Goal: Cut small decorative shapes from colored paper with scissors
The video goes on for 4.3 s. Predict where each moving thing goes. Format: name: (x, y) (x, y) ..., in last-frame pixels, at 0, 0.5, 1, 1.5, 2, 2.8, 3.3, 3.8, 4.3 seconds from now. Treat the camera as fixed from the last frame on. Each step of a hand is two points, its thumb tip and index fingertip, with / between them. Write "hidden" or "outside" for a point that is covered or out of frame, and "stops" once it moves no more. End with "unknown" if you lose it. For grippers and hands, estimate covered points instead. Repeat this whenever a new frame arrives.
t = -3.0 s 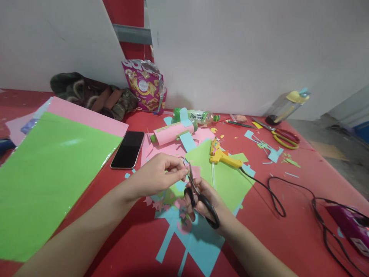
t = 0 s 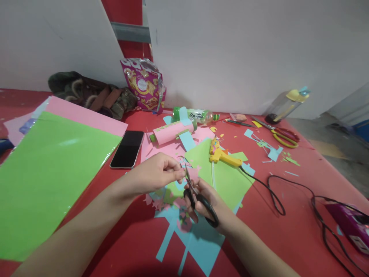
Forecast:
small pink paper piece: (190, 173) (190, 173) (193, 171) (194, 169) (196, 168) stops
left hand: (187, 174)/(177, 185) (188, 173)/(180, 184) (193, 173)/(186, 184) (192, 170)/(189, 182) (191, 171)/(188, 185) (194, 172)/(192, 187) (196, 170)/(194, 186) (195, 173)/(195, 186) (196, 173)/(192, 189)
right hand: (198, 205)/(192, 191) (198, 203)/(192, 190) (200, 200)/(192, 187) (200, 198)/(193, 187) (200, 198)/(193, 185) (201, 197)/(194, 185) (201, 195)/(194, 185) (199, 196)/(194, 185) (198, 196)/(195, 185)

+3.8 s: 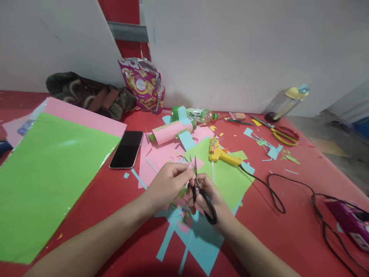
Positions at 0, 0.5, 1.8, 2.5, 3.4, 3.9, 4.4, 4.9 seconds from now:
black-handled scissors: (198, 190) (198, 190) (198, 189) (197, 187) (205, 182) (207, 182) (211, 180) (201, 183)
small pink paper piece: (195, 165) (195, 166) (195, 165) (194, 165) (189, 195) (192, 189) (196, 183) (186, 164)
left hand: (194, 172)/(194, 186) (195, 172)/(191, 188) (196, 172)/(192, 187) (192, 169)/(186, 185) (181, 201)/(173, 205) (188, 185)/(184, 197) (196, 183)/(189, 196) (187, 165)/(179, 177)
right hand: (198, 196)/(193, 184) (197, 196)/(194, 185) (196, 196)/(193, 185) (192, 194)/(195, 184) (185, 201)/(199, 180) (190, 191)/(202, 175) (194, 185)/(208, 172) (191, 189)/(198, 177)

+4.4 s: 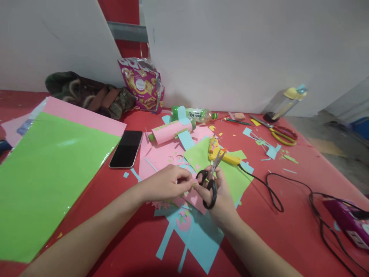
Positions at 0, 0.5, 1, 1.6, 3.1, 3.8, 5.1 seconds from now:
black-handled scissors: (210, 178) (200, 182) (194, 191) (194, 192) stops
small pink paper piece: (195, 182) (185, 163) (186, 165) (187, 168) stops
left hand: (196, 181)/(188, 194) (186, 164)/(178, 176) (185, 163)/(174, 174) (187, 166)/(178, 178) (185, 168)/(174, 178) (182, 171)/(168, 176) (182, 171)/(168, 178)
right hand: (194, 184)/(207, 171) (190, 187)/(198, 176) (190, 199)/(189, 186) (191, 200)/(190, 187) (188, 200)/(190, 188) stops

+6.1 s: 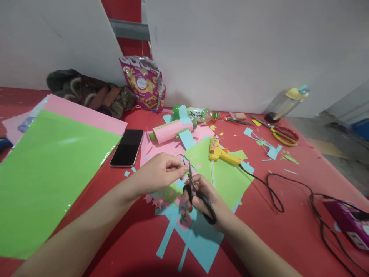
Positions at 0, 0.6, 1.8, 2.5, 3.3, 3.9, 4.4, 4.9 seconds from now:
black-handled scissors: (194, 191) (199, 189) (198, 189) (198, 188) (199, 187) (198, 186) (197, 185) (206, 179)
left hand: (189, 168)/(176, 179) (193, 165)/(188, 179) (192, 168)/(185, 182) (196, 166)/(193, 183) (196, 167)/(194, 183) (196, 166)/(194, 183) (195, 166)/(192, 182) (196, 169)/(193, 186)
right hand: (194, 198)/(191, 186) (201, 197)/(194, 185) (198, 196)/(194, 185) (198, 194)/(194, 184) (197, 193)/(194, 184) (195, 194)/(195, 183) (193, 194)/(194, 183) (203, 184)/(201, 174)

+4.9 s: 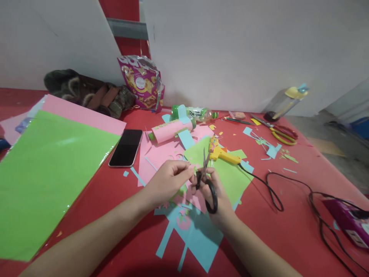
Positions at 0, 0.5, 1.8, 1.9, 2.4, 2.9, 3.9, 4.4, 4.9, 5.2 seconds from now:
black-handled scissors: (205, 178) (213, 179) (214, 177) stops
small pink paper piece: (193, 167) (195, 186) (198, 180) stops
left hand: (195, 168)/(192, 185) (194, 189)/(188, 205) (197, 181)/(192, 192) stops
right hand: (202, 184)/(201, 173) (195, 187)/(206, 172) (197, 183)/(209, 171) (198, 181)/(209, 170) (199, 181)/(211, 170) stops

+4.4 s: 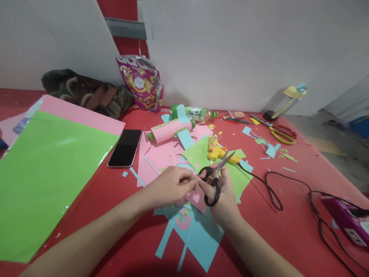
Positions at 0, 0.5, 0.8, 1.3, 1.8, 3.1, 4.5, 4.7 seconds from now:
black-handled scissors: (214, 176) (214, 176) (214, 176) (214, 176) (214, 175) (195, 188) stops
small pink paper piece: (198, 178) (198, 179) (198, 179) (198, 179) (197, 177) (189, 163) stops
left hand: (196, 182)/(190, 193) (197, 182)/(191, 193) (198, 182)/(190, 193) (198, 182)/(191, 194) (195, 178)/(190, 189) (187, 165)/(183, 176) stops
right hand: (199, 180)/(211, 169) (198, 179)/(211, 169) (199, 179)/(211, 169) (198, 179)/(210, 169) (198, 179)/(210, 169) (189, 196)/(191, 182) (190, 197)/(192, 185) (189, 197)/(192, 185)

